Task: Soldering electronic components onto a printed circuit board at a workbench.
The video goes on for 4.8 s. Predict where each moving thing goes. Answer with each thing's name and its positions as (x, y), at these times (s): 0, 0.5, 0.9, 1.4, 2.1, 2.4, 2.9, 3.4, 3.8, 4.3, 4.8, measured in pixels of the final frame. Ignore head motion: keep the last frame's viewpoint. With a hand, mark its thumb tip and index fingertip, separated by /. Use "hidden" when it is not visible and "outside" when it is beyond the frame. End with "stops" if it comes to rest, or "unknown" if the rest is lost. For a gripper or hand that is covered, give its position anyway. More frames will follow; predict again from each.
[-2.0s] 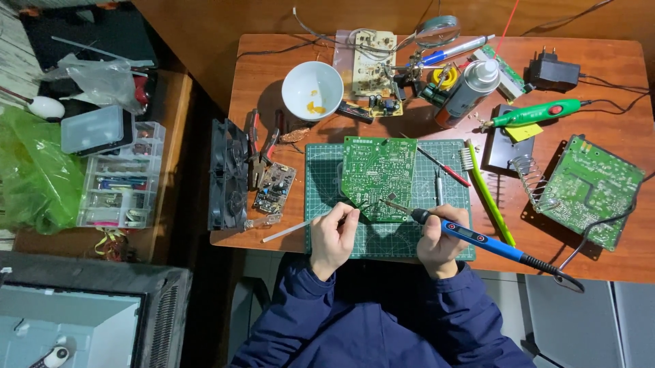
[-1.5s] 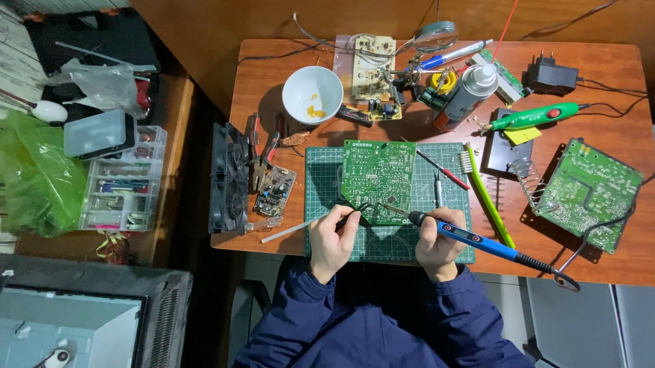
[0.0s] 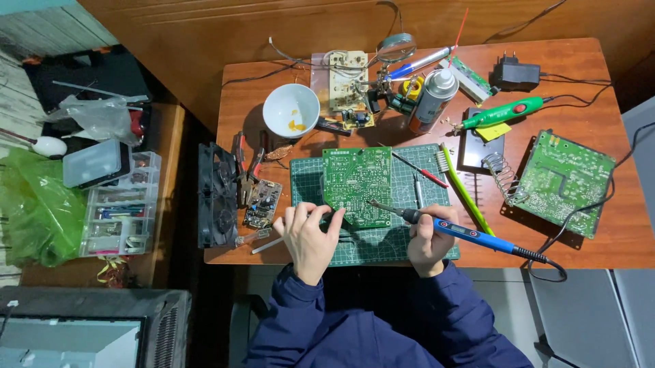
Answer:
blue soldering iron: (456, 231) (455, 232) (458, 234) (463, 229) (457, 231) (452, 230) (447, 229) stops
left hand: (344, 211)/(330, 214) (352, 210)/(341, 215) (344, 205)/(340, 213) (331, 202)/(322, 205) (336, 211)/(328, 190) (336, 210)/(330, 190) stops
right hand: (429, 213)/(422, 212) (429, 217)/(423, 215) (431, 217)/(425, 214) (454, 216)/(438, 213) (436, 216)/(428, 216) (431, 217)/(423, 218) (428, 216)/(419, 216) stops

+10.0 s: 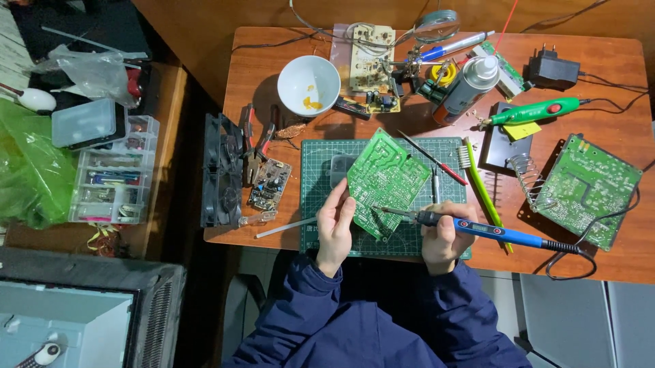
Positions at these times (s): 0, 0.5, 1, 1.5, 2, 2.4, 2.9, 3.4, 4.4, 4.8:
green circuit board with a cut corner: (387, 182) (385, 182) (385, 182) (382, 182) (379, 180) (377, 180) (377, 179) (379, 179) (373, 179) (374, 179)
blue soldering iron: (469, 226) (468, 227) (478, 230) (481, 230) (481, 228) (477, 227) (472, 223) (474, 223) (466, 226) (465, 225)
left hand: (349, 201)/(348, 179) (349, 201)/(348, 180) (355, 208)/(345, 185) (352, 208)/(341, 187) (352, 208)/(341, 191) (356, 210)/(344, 193) (358, 210)/(346, 190) (357, 210)/(345, 190) stops
right hand: (449, 215)/(438, 213) (449, 216)/(439, 213) (461, 219)/(451, 217) (472, 220)/(461, 217) (475, 219)/(462, 215) (466, 218)/(454, 214) (460, 214)/(447, 213) (461, 212)/(446, 210) (449, 209)/(440, 210) (449, 205)/(438, 207)

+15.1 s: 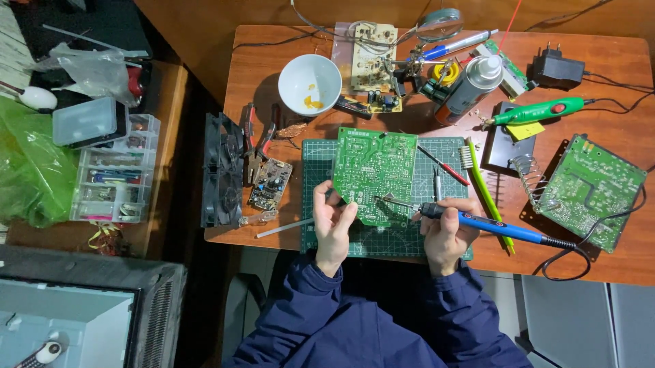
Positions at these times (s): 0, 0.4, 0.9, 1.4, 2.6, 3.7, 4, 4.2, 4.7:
blue soldering iron: (467, 220) (467, 220) (467, 221) (467, 221) (465, 233) stops

